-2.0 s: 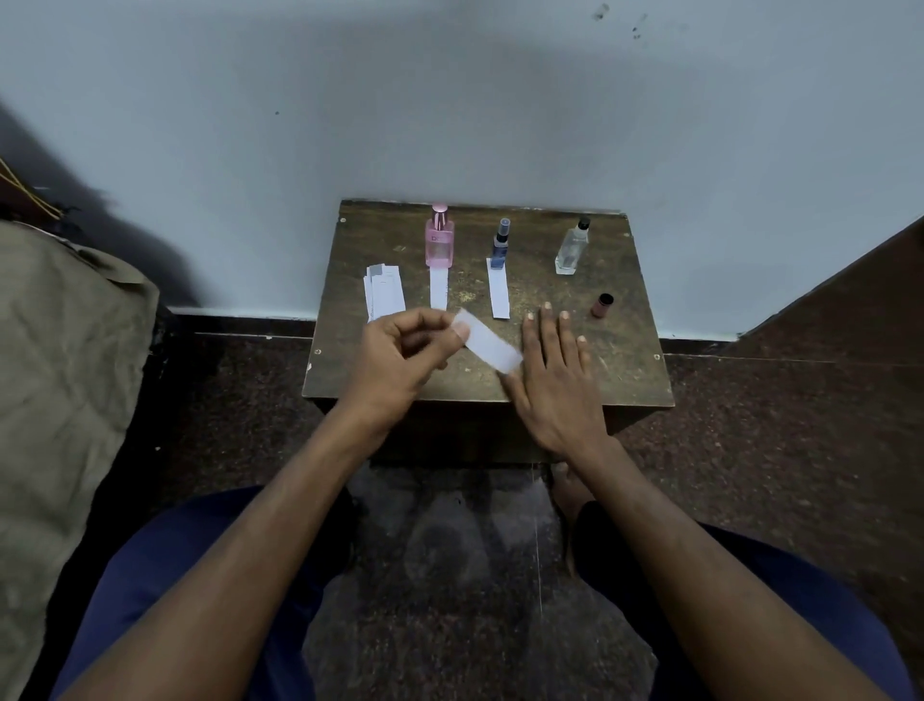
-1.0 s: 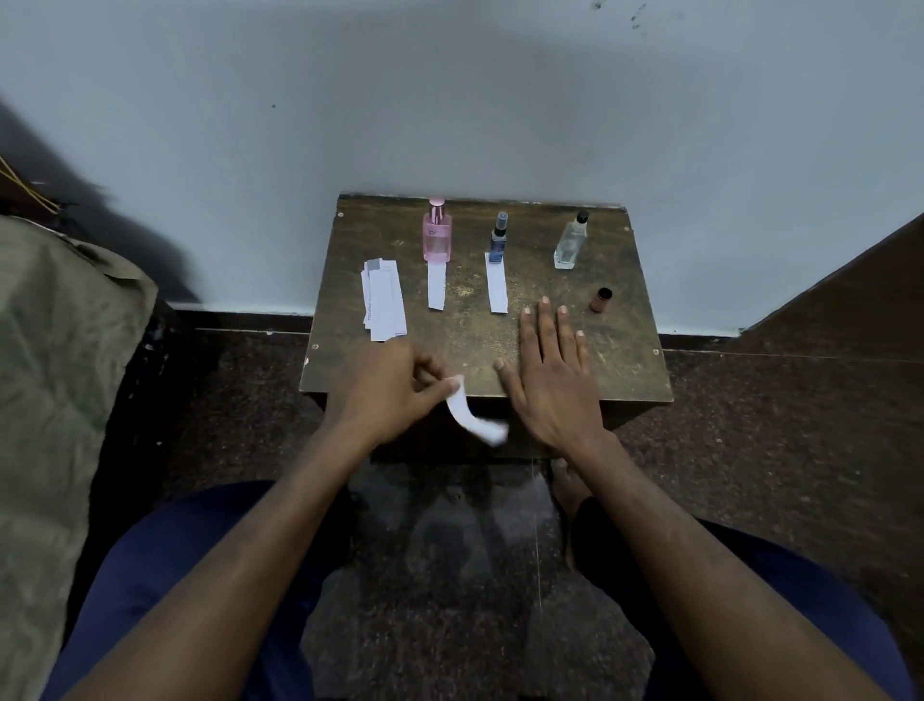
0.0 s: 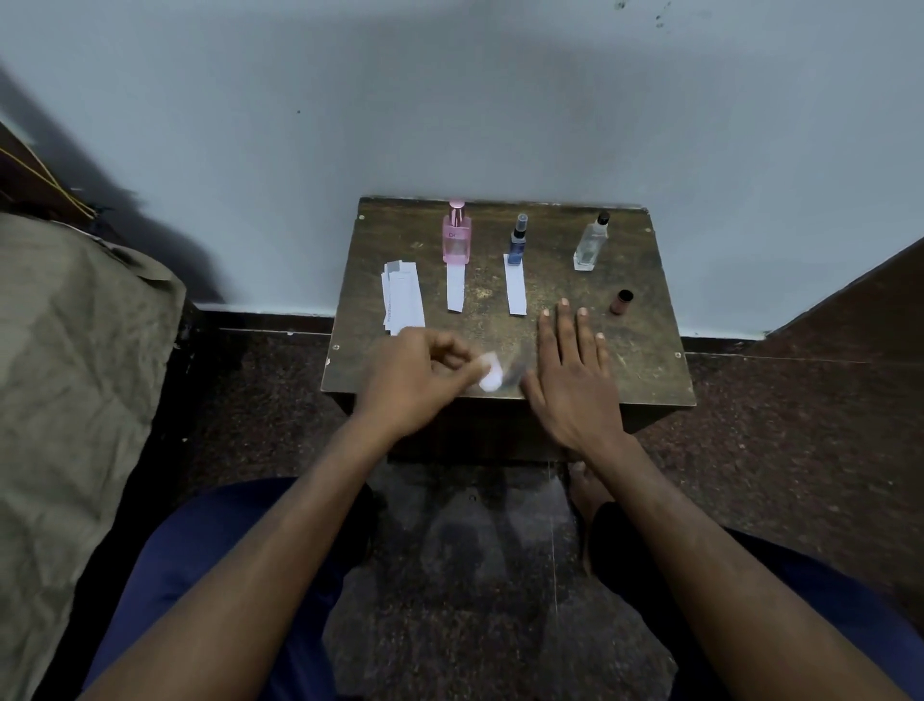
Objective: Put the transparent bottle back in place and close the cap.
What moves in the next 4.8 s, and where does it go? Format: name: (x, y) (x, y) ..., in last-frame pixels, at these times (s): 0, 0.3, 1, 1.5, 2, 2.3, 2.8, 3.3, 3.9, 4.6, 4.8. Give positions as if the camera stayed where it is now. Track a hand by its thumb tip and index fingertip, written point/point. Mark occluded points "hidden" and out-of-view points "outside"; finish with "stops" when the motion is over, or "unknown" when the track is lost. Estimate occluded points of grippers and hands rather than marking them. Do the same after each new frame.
white paper strip: (494, 374) (501, 399) (524, 384) (522, 330) (524, 414) (557, 324) (542, 420) (529, 362) (554, 388) (522, 388) (520, 372)
left hand: (490, 363)/(482, 364) (484, 364)/(478, 365) (484, 390)/(482, 325) (481, 425)/(477, 341) (479, 427)/(467, 335) (482, 422)/(468, 329) (485, 428)/(469, 335) (496, 420)/(474, 335) (501, 424)/(470, 337) (476, 380)/(479, 343) (494, 324)/(524, 361)
right hand: (522, 358)/(551, 313) (523, 349)/(545, 310) (529, 359)/(527, 351) (573, 307)/(556, 297) (543, 391)/(555, 394) (542, 345)/(546, 342) (551, 381)/(562, 386) (559, 335)/(567, 342) (562, 376)/(570, 380) (544, 362)/(549, 367) (538, 359)/(538, 361)

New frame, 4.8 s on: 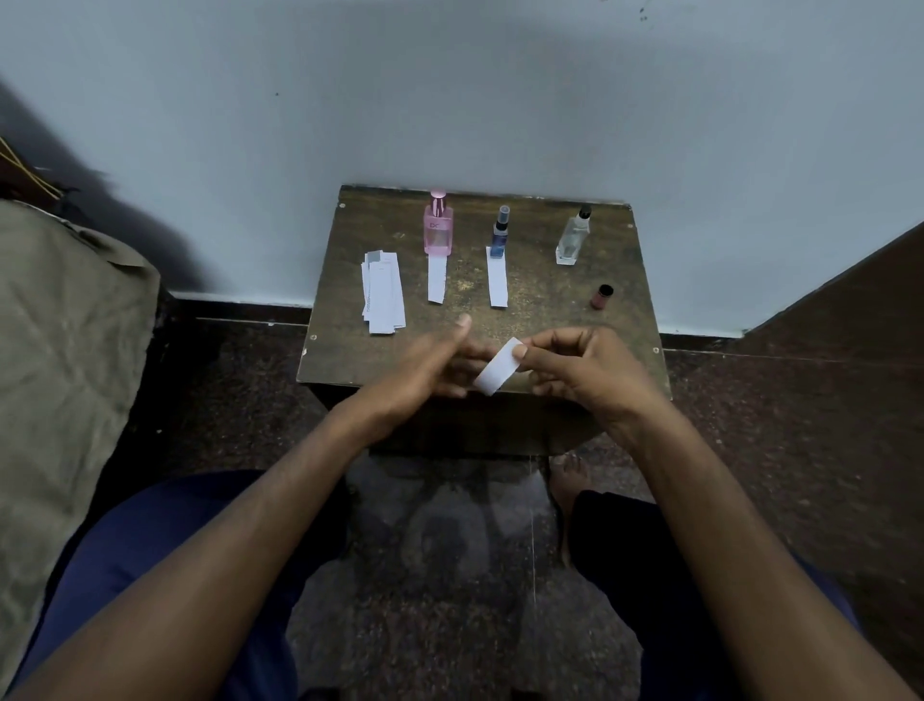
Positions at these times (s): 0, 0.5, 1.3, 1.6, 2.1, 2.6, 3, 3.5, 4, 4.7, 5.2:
white paper strip: (498, 369) (511, 351) (717, 262) (560, 321) (535, 345) (519, 341) (612, 306) (547, 357) (545, 347) stops
metallic pink bottle cap: (601, 296) (601, 296) (601, 296) (601, 296) (601, 296) (601, 296) (601, 296) (601, 296) (608, 287) (617, 276) (620, 222)
left hand: (472, 319)/(502, 357) (444, 303)/(511, 373) (479, 346)/(480, 327) (485, 406)/(467, 326) (475, 420)/(459, 331) (471, 421)/(455, 341) (478, 417)/(463, 330) (476, 388)/(464, 335) (515, 349)/(515, 330) (563, 275)/(546, 233) (573, 247)/(563, 211)
right hand: (516, 356)/(516, 357) (543, 324)/(542, 322) (629, 279)/(628, 272) (598, 312)/(606, 315) (550, 357)/(555, 354) (560, 323)/(566, 328) (571, 311)/(575, 308) (566, 318)/(561, 315) (554, 309)/(555, 301) (590, 297)/(601, 291) (604, 240)/(614, 229)

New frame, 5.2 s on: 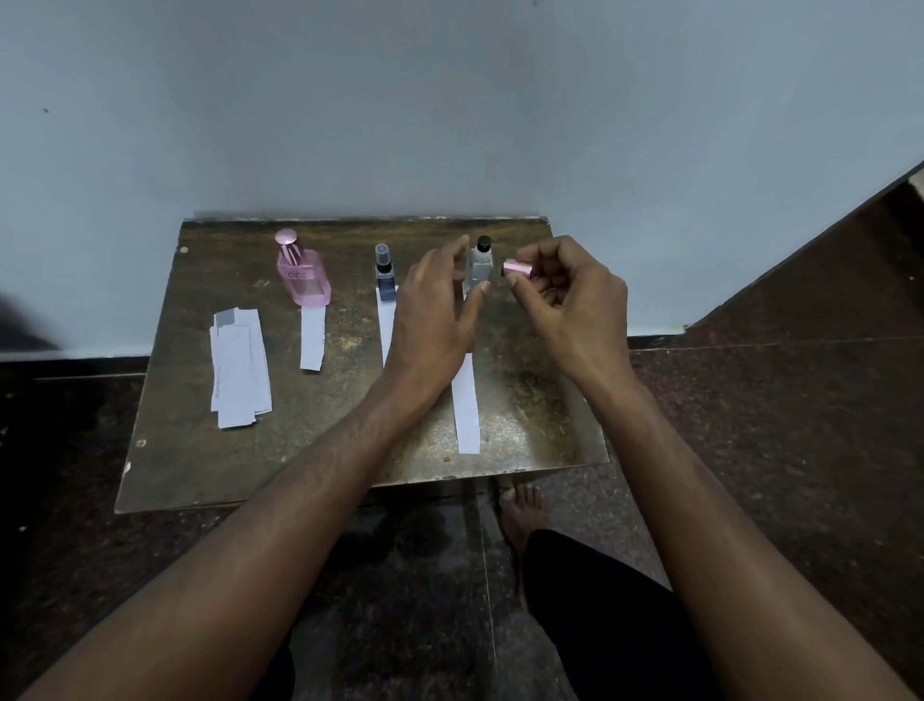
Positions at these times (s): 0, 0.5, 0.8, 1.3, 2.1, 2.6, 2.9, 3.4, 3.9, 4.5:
white paper strip: (465, 405) (465, 405) (465, 405) (465, 405) (473, 401) (464, 387) (468, 361) (472, 329) stops
metallic pink bottle cap: (517, 269) (486, 240) (476, 245) (481, 243) (482, 249) (477, 249) (497, 241) (500, 222) (483, 222) (465, 237)
left hand: (480, 281)/(463, 237) (478, 280)/(474, 247) (469, 279)/(472, 247) (464, 285)/(457, 242) (466, 382)/(459, 345) (455, 363)/(446, 335) (453, 335)/(439, 318) (457, 300)/(447, 285) (459, 305)/(447, 282) (470, 321)/(450, 292)
right hand: (513, 274)/(523, 259) (499, 247)/(497, 232) (489, 259)/(489, 243) (489, 259)/(493, 247) (480, 295)/(495, 247) (479, 287)/(490, 256) (489, 281)/(503, 248) (495, 269)/(506, 241) (483, 273)/(487, 241) (471, 284)/(474, 251)

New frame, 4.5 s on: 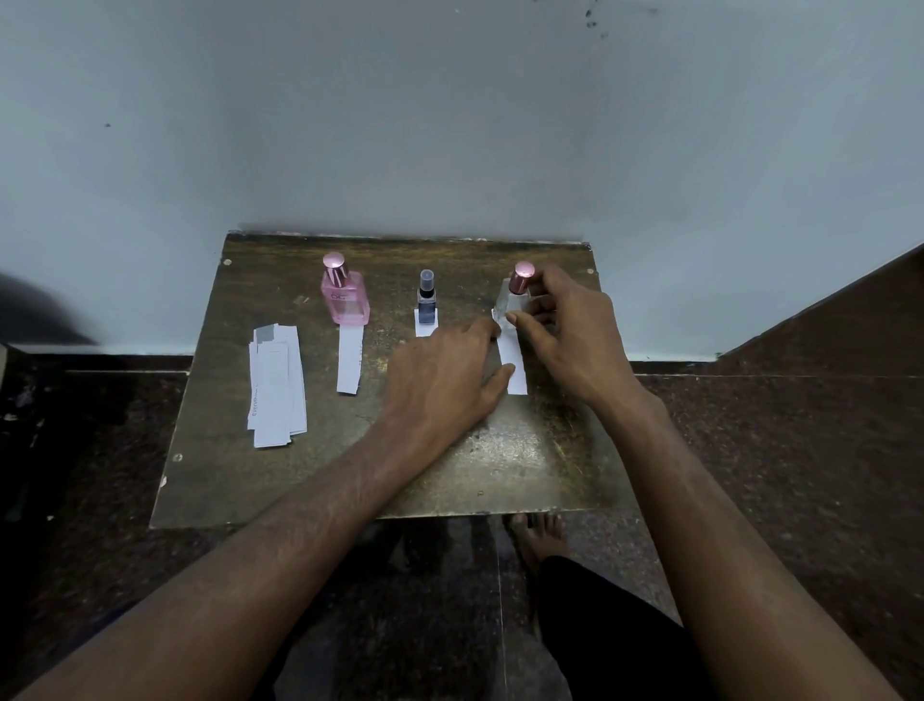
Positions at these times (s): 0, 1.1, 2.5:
left hand: (512, 353)/(492, 321) (508, 354)/(493, 323) (430, 420)/(428, 368)

